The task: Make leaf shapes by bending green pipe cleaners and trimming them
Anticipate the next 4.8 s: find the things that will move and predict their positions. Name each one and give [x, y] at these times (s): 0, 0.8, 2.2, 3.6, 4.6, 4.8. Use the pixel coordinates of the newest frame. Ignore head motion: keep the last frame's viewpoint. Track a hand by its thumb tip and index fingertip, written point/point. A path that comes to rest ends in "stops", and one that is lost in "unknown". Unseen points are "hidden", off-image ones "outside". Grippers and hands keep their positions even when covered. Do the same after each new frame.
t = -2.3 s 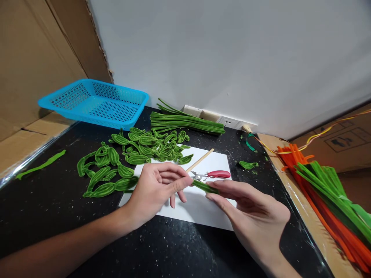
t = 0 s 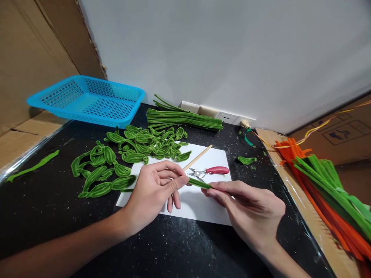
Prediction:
green pipe cleaner leaf: [198, 183] [204, 191] [193, 204] [183, 183] [188, 185] [189, 190]
red-handled cutters: [210, 171] [210, 171] [206, 175] [213, 186] [208, 187] [209, 189]
left hand: [197, 182]/[185, 178] [205, 199]/[204, 199] [202, 192]/[192, 195] [195, 171]/[191, 179] [193, 175]/[190, 183] [194, 179]/[194, 187]
right hand: [209, 189]/[210, 188] [211, 189]/[209, 184] [208, 185]/[204, 177] [212, 188]/[209, 176] [204, 186]/[203, 180] [204, 185]/[204, 182]

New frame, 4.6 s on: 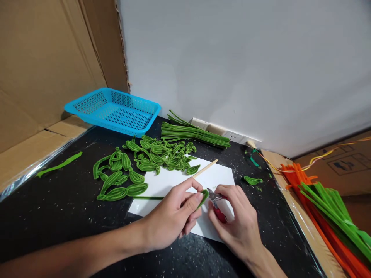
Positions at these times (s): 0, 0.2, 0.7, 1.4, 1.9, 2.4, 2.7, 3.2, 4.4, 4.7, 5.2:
green pipe cleaner leaf: [201, 200] [202, 205] [212, 212] [219, 223] [219, 225] [218, 220] [219, 223] stops
red-handled cutters: [217, 204] [217, 206] [222, 209] [227, 216] [227, 216] [226, 216] [225, 215] [227, 214] [226, 217] stops
left hand: [208, 191]/[202, 198] [208, 195]/[205, 203] [212, 209]/[215, 221] [211, 224]/[220, 229] [212, 224]/[221, 231] [209, 220]/[220, 226] [209, 222]/[219, 229] [210, 224]/[220, 231] [210, 223]/[217, 237] [212, 222]/[222, 230] [213, 224]/[221, 239]
right hand: [213, 203]/[213, 197] [213, 202]/[214, 198] [211, 204]/[219, 206] [211, 207]/[218, 220] [211, 207]/[217, 218] [207, 206]/[206, 206] [202, 208]/[206, 212] [203, 207]/[211, 218] [202, 208]/[212, 223] [201, 211]/[209, 222] [201, 211]/[223, 227]

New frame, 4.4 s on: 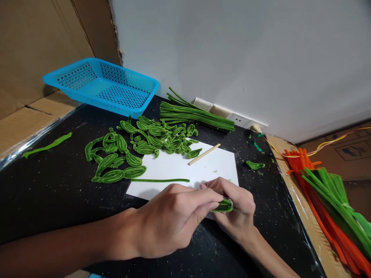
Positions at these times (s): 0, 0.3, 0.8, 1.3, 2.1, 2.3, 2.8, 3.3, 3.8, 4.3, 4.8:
green pipe cleaner leaf: [223, 206] [223, 207] [224, 208] [221, 203] [217, 200] [217, 203] [217, 203] [210, 196] [195, 182] [186, 163] [192, 175]
red-handled cutters: [228, 200] [229, 201] [230, 202] [229, 198] [226, 193] [228, 198] [228, 200] [229, 197] [234, 180] [226, 179] [223, 179]
left hand: [212, 206]/[219, 219] [214, 205]/[225, 212] [216, 207]/[224, 221] [215, 203]/[223, 215] [217, 198]/[217, 213] [214, 200]/[223, 211] [212, 201]/[221, 207] [217, 201]/[224, 203] [210, 184]/[209, 191] [201, 160]/[200, 167] [205, 164]/[197, 162]
right hand: [203, 190]/[212, 205] [202, 193]/[209, 204] [202, 194]/[224, 209] [203, 190]/[221, 206] [211, 189]/[214, 197] [211, 191]/[213, 199] [210, 191]/[216, 205] [209, 189]/[214, 200] [218, 178]/[222, 177] [216, 177]/[221, 169] [215, 178]/[215, 170]

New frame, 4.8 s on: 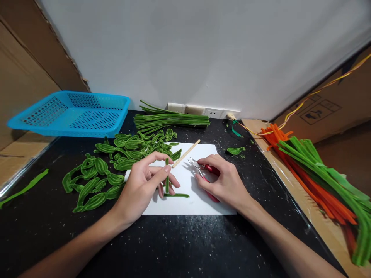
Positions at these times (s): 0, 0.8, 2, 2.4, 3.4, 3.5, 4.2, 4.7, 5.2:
green pipe cleaner leaf: [168, 178] [167, 171] [178, 172] [178, 179] [187, 186] [190, 187] [190, 186] [192, 185] [189, 183]
red-handled cutters: [204, 172] [205, 173] [195, 178] stops
left hand: [176, 164]/[172, 164] [172, 164]/[176, 168] [184, 171]/[183, 182] [184, 174]/[182, 174] [194, 185]/[199, 185] [194, 187]/[201, 193] [187, 190]/[205, 177] [184, 193]/[204, 182] [189, 183]/[190, 181]
right hand: [198, 174]/[196, 166] [197, 175]/[193, 167] [196, 179]/[189, 176] [196, 185]/[189, 172] [199, 191]/[193, 192] [201, 185]/[196, 187] [196, 185]/[194, 186] stops

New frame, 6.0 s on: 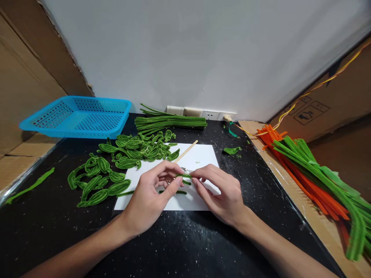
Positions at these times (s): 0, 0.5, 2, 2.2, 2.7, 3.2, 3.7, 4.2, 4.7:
left hand: [184, 178]/[183, 175] [184, 179]/[185, 177] [189, 181]/[184, 184] [187, 178]/[182, 180] [187, 174]/[184, 175] [191, 181]/[186, 181] [190, 177]/[189, 172] [187, 177]/[188, 174] [186, 176]/[187, 176]
right hand: [196, 179]/[190, 180] [195, 179]/[190, 182] [192, 183]/[189, 186] [194, 180]/[189, 183] [188, 185]/[187, 175] [192, 183]/[188, 183] [194, 178]/[190, 176] [192, 181]/[190, 179] [192, 182]/[188, 183]

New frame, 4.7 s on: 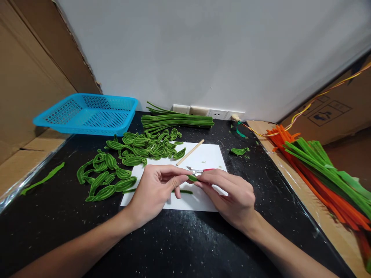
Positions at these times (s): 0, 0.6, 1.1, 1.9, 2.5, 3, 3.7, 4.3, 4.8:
left hand: [193, 176]/[194, 176] [191, 178]/[194, 179] [189, 178]/[192, 180] [197, 177]/[195, 176] [201, 185]/[193, 182] [197, 182]/[192, 182] [190, 185]/[191, 183] [197, 179]/[193, 181] [197, 182]/[192, 188]
right hand: [200, 182]/[195, 182] [199, 182]/[197, 184] [197, 184]/[196, 186] [200, 182]/[196, 182] [203, 182]/[196, 183] [201, 184]/[195, 183] [195, 183]/[194, 190] [199, 180]/[196, 181] [203, 182]/[195, 183]

